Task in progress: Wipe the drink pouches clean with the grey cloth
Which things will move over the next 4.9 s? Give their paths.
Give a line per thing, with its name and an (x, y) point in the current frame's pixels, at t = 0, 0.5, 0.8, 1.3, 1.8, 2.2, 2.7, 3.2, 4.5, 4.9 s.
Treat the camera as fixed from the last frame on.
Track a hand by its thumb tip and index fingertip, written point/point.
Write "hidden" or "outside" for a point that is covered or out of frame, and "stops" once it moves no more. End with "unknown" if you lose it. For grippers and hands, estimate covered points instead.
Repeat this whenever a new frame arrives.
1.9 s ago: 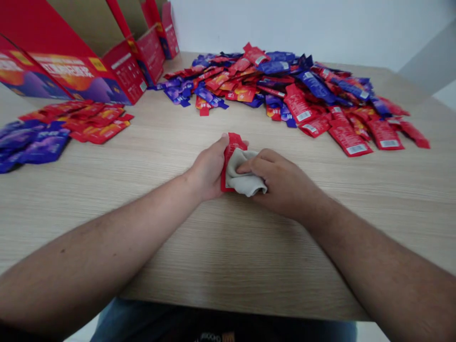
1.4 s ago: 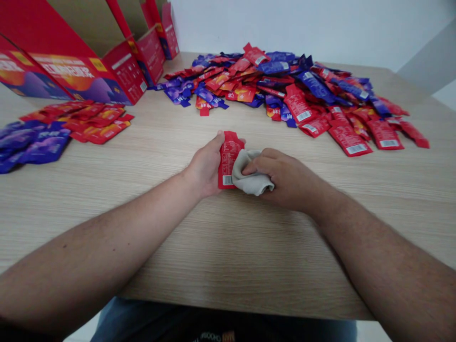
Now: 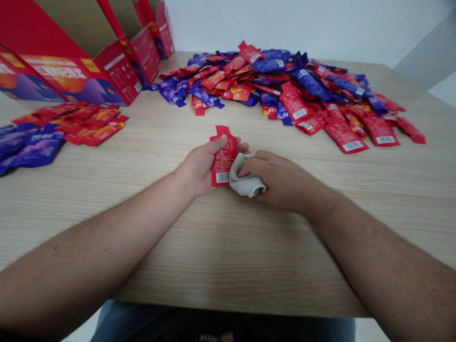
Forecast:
grey cloth: (244, 178) (241, 165) (236, 171) (239, 163) (236, 168) (241, 162) (255, 150) (253, 153) (251, 157) (252, 158)
red drink pouch: (224, 160) (224, 160) (225, 155) (227, 163) (226, 157) (230, 175) (236, 174) (237, 175) (232, 169) (232, 170)
left hand: (227, 139)/(238, 141) (226, 135)/(241, 139) (215, 128)/(242, 137) (222, 132)/(245, 140) (215, 126)/(247, 136) (224, 127)/(260, 139) (232, 129)/(261, 144) (233, 127)/(262, 143) (231, 131)/(253, 141) (240, 145)/(243, 147)
right hand: (247, 188)/(238, 178) (242, 182)/(234, 165) (236, 186)/(226, 168) (242, 178)/(230, 163) (239, 184)/(228, 168) (244, 173)/(233, 157) (252, 162)/(242, 145) (252, 162)/(241, 146) (251, 171)/(240, 155) (254, 168)/(243, 153)

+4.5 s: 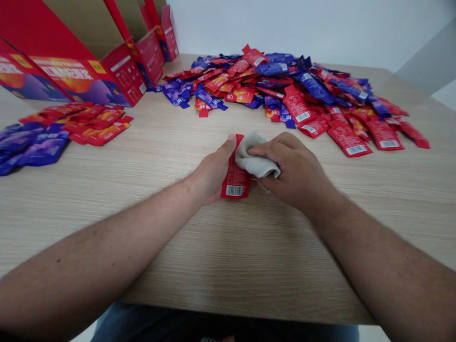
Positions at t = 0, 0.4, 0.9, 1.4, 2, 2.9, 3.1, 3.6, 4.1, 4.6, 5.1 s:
grey cloth: (254, 160) (255, 161) (254, 173) (255, 171) (250, 183) (239, 179) (234, 194) (236, 178) (238, 172) (253, 157) (245, 168)
red drink pouch: (236, 171) (235, 172) (231, 172) (229, 167) (226, 165) (227, 159) (232, 158) (228, 155) (230, 155) (238, 180) (234, 182)
left hand: (235, 133)/(257, 143) (243, 147)/(247, 150) (238, 148)/(243, 150) (231, 145)/(243, 144) (227, 141)/(240, 143) (231, 140)/(245, 144) (227, 138)/(243, 143) (225, 133)/(245, 142) (216, 125)/(254, 141) (230, 128)/(264, 142) (226, 126)/(264, 145)
right hand: (255, 174)/(244, 158) (257, 171)/(246, 156) (258, 183)/(245, 170) (258, 185)/(246, 172) (251, 198)/(241, 187) (242, 195)/(229, 180) (237, 205)/(224, 193) (237, 196)/(227, 180) (241, 185)/(231, 169) (250, 168)/(239, 152) (247, 183)/(235, 166)

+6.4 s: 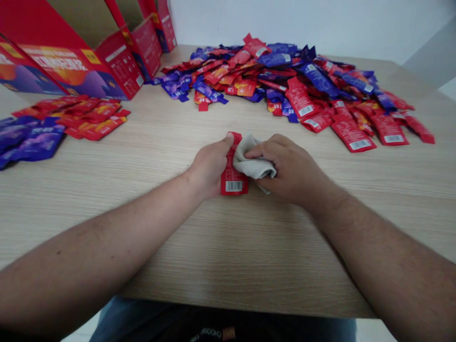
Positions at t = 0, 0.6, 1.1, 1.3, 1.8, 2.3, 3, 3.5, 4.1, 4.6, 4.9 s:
grey cloth: (251, 161) (237, 191) (253, 166) (259, 154) (249, 182) (264, 148) (271, 144) (269, 145) (282, 138) (265, 151) (265, 152)
red drink pouch: (234, 168) (236, 154) (233, 161) (236, 164) (232, 159) (239, 173) (241, 178) (241, 176) (246, 171) (251, 174) (242, 169)
left hand: (232, 134)/(245, 142) (230, 133)/(247, 140) (246, 143)/(249, 145) (243, 139)/(247, 146) (239, 139)/(252, 141) (250, 160)/(262, 151) (253, 173)/(263, 164) (250, 166)/(260, 159) (255, 159)/(259, 144) (247, 148)/(249, 149) (242, 136)/(258, 146)
right hand: (254, 174)/(244, 160) (241, 202)/(228, 192) (257, 178)/(246, 165) (259, 165)/(252, 153) (253, 191)/(243, 184) (262, 157)/(255, 144) (264, 153)/(257, 143) (262, 152)/(259, 144) (274, 138)/(275, 131) (260, 161)/(258, 151) (255, 153)/(259, 146)

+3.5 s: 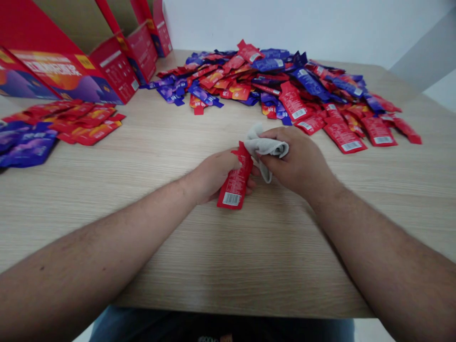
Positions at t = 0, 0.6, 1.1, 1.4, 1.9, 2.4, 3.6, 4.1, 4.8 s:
grey cloth: (264, 148) (277, 141) (260, 154) (260, 155) (249, 161) (243, 166) (239, 171) (236, 184) (245, 189)
red drink pouch: (237, 179) (242, 173) (247, 177) (238, 172) (233, 180) hidden (229, 160) (235, 151) (221, 163)
left hand: (246, 169)/(255, 162) (250, 162)/(254, 147) (243, 151)/(245, 153) (237, 139)/(253, 149) (231, 134)/(252, 149) unknown
right hand: (258, 155)/(254, 147) (268, 141)/(270, 134) (256, 163)/(253, 154) (250, 156)/(254, 149) (250, 171)/(242, 160) (245, 184)/(235, 170) (241, 189)/(232, 174) (240, 194)/(229, 180) (251, 195)/(239, 187)

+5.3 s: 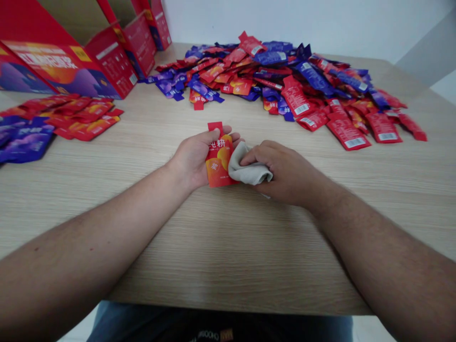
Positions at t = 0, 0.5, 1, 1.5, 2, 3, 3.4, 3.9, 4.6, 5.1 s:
grey cloth: (247, 168) (232, 181) (250, 151) (250, 152) (263, 140) (260, 145) (258, 150) (255, 155) (267, 149) (262, 154)
red drink pouch: (219, 157) (229, 148) (234, 175) (233, 179) (236, 173) (234, 178) (232, 180) (230, 177) (228, 176) (150, 144)
left hand: (224, 133)/(231, 127) (226, 129)/(245, 137) (229, 124)/(255, 139) (229, 127)/(262, 145) (235, 124)/(262, 152) (246, 158)/(250, 153) (242, 155)/(249, 154) (238, 148)/(241, 151) (236, 144)/(240, 146) (145, 112)/(152, 116)
right hand: (250, 185)/(240, 175) (238, 192)/(227, 177) (249, 165)/(241, 147) (251, 161)/(244, 144) (259, 155)/(252, 140) (260, 156)/(253, 141) (260, 163)/(250, 149) (256, 167)/(248, 154) (261, 152)/(258, 145) (258, 156)/(254, 150)

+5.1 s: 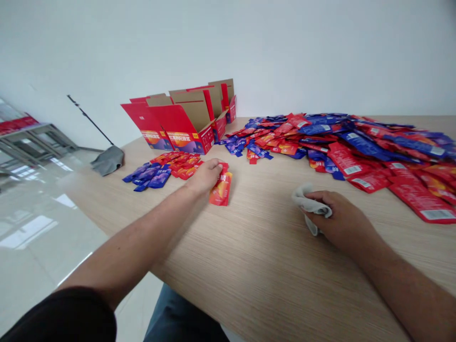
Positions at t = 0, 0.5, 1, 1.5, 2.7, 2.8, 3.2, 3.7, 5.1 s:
grey cloth: (310, 206) (308, 209) (304, 207) (300, 206) (305, 204) (310, 207) (312, 216) (287, 236) (324, 199)
red drink pouch: (221, 185) (169, 151) hidden hidden hidden hidden hidden hidden hidden
red drink pouch: (252, 156) (252, 156) (252, 156) (252, 154) (255, 174) (264, 179) (274, 194) (269, 206) (274, 207)
left hand: (223, 166)/(227, 169) (173, 125)/(168, 119) (213, 161)/(216, 156) (255, 158)/(243, 152) (247, 175)/(249, 158) (254, 175)/(255, 158) (260, 181)/(256, 168) (268, 184)/(261, 174) (264, 184)/(290, 201)
right hand: (306, 208)/(301, 201) (305, 211)/(300, 202) (304, 211)/(297, 202) (301, 213)/(294, 203) (300, 209)/(294, 202) (301, 212)/(294, 203) (308, 221)/(300, 209) (280, 233)/(276, 225) (315, 197)/(315, 188)

